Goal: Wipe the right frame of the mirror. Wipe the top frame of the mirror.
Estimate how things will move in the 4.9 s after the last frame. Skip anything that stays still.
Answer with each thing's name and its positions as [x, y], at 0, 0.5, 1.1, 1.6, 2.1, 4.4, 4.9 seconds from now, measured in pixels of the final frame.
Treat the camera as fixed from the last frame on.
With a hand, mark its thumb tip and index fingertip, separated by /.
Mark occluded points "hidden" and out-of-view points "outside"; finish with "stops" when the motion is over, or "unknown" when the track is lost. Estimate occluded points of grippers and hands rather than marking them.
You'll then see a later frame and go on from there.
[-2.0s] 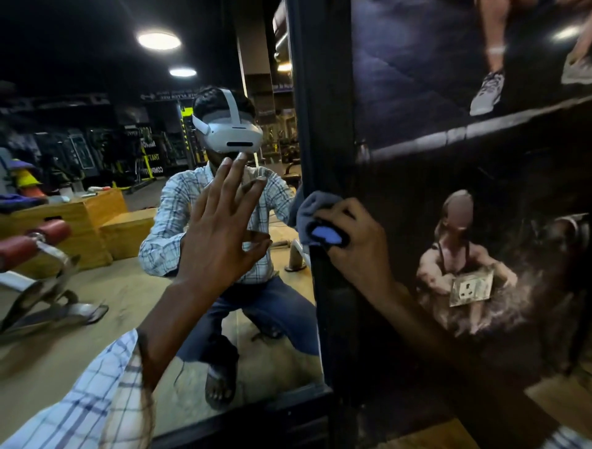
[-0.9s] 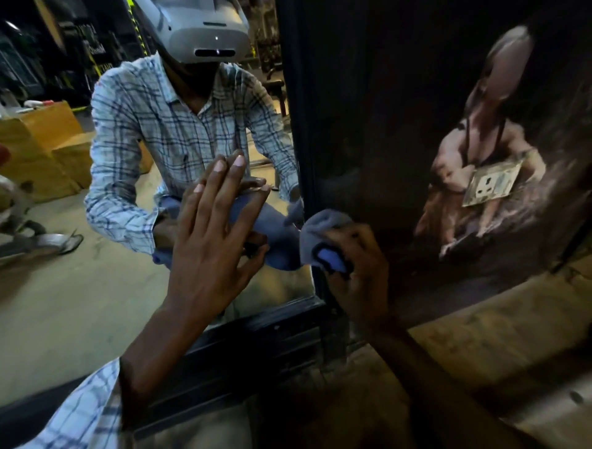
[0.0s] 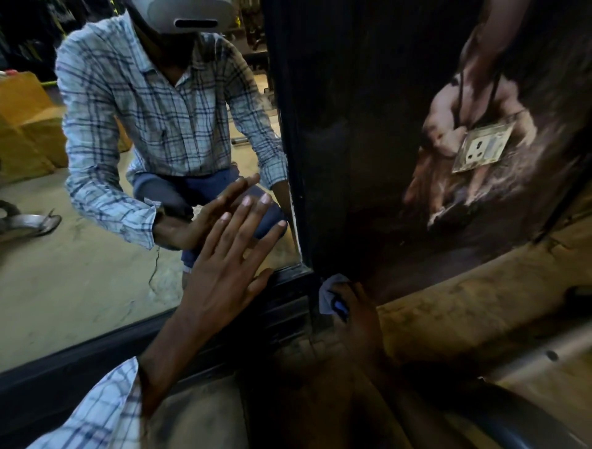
blue-grey towel: [333, 296] [363, 250] hidden hidden hidden hidden hidden
left hand: [266, 263]/[275, 215] [300, 207]/[305, 204] unknown
right hand: [332, 311]/[327, 288] [329, 272]/[361, 224] unknown

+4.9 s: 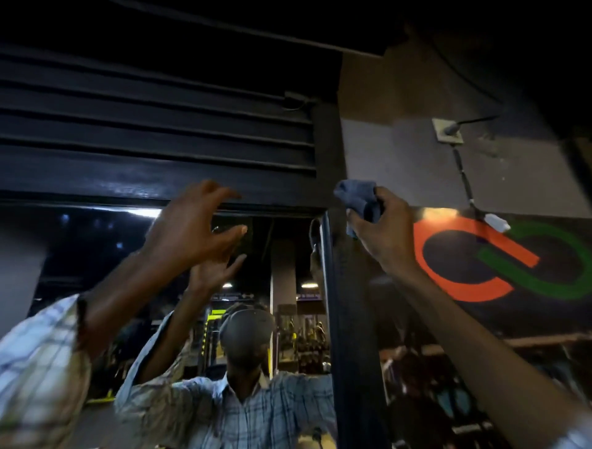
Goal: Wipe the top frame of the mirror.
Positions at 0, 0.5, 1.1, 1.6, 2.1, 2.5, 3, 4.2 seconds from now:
blue-grey towel: [358, 200] [330, 186] [299, 178] [241, 184] [185, 188] [166, 168] [97, 181] outside
left hand: [244, 229]/[240, 193] [238, 214]/[235, 180] [200, 212]/[199, 175] [183, 210]/[179, 174] [132, 207]/[122, 172] [90, 204]/[82, 170] [22, 201]/[18, 168] outside
right hand: [349, 214]/[357, 200] [330, 201]/[331, 182] [297, 192]/[300, 175] [241, 195]/[242, 179] [188, 201]/[181, 181] [159, 177]/[161, 160] [100, 193]/[90, 172] outside

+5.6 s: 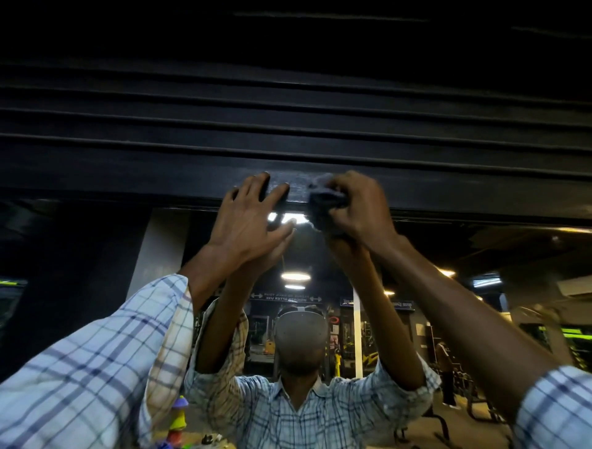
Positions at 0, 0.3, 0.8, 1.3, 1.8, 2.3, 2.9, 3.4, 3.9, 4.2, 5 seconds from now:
blue-grey towel: [325, 198] [292, 194] [247, 184] [212, 166] [141, 180] [62, 182] [4, 171] outside outside outside outside
left hand: [296, 220]/[284, 180] [256, 220]/[247, 180] [195, 225]/[186, 179] [151, 225]/[143, 175] [91, 221]/[92, 176] [32, 210]/[29, 166] outside outside outside outside outside
right hand: [325, 206]/[323, 186] [294, 199]/[290, 183] [247, 193]/[248, 180] [209, 175]/[214, 164] [142, 183]/[144, 165] [70, 188]/[68, 172] [4, 177]/[12, 168] outside outside outside outside

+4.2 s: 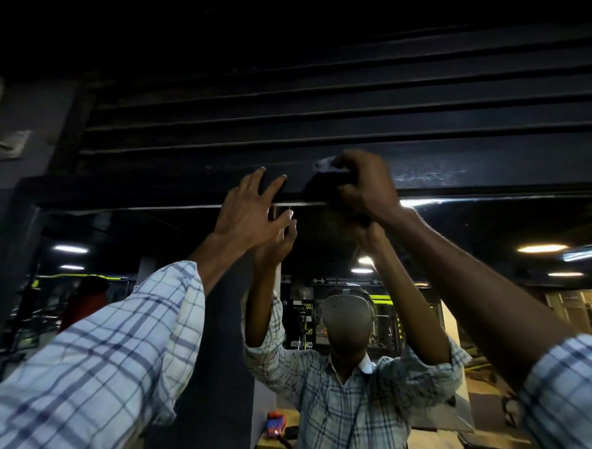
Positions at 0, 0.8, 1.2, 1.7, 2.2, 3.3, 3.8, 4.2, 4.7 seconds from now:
blue-grey towel: [328, 170] [242, 163] [207, 161] [137, 189] [102, 169] [11, 189] [4, 200] [36, 230] [200, 328]
left hand: [291, 210]/[281, 171] [197, 213]/[191, 175] [160, 204]/[154, 172] [106, 201]/[102, 172] [63, 204]/[59, 177] [6, 235]/outside outside [1, 259]/outside [30, 351]/[30, 270]
right hand: [340, 188]/[334, 172] [248, 177]/[249, 163] [212, 175]/[214, 161] [148, 196]/[142, 182] [108, 182]/[110, 166] [10, 196]/[19, 184] [3, 214]/[10, 200] [22, 242]/[43, 225] [189, 352]/[193, 314]

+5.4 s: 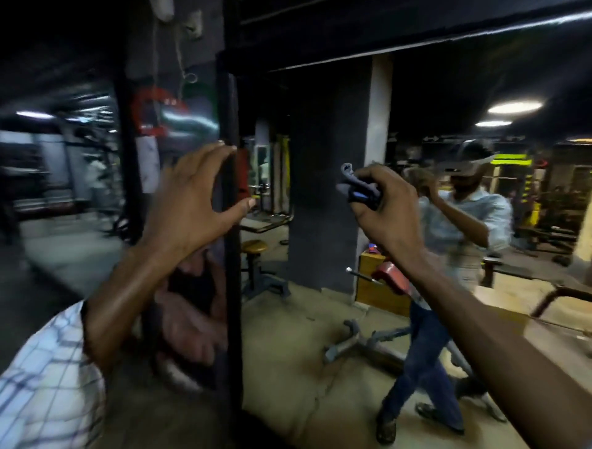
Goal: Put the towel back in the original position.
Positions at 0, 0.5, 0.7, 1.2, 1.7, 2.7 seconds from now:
blue-grey towel: [359, 188] outside hidden hidden hidden hidden
right hand: [349, 195]/[351, 183] outside unknown

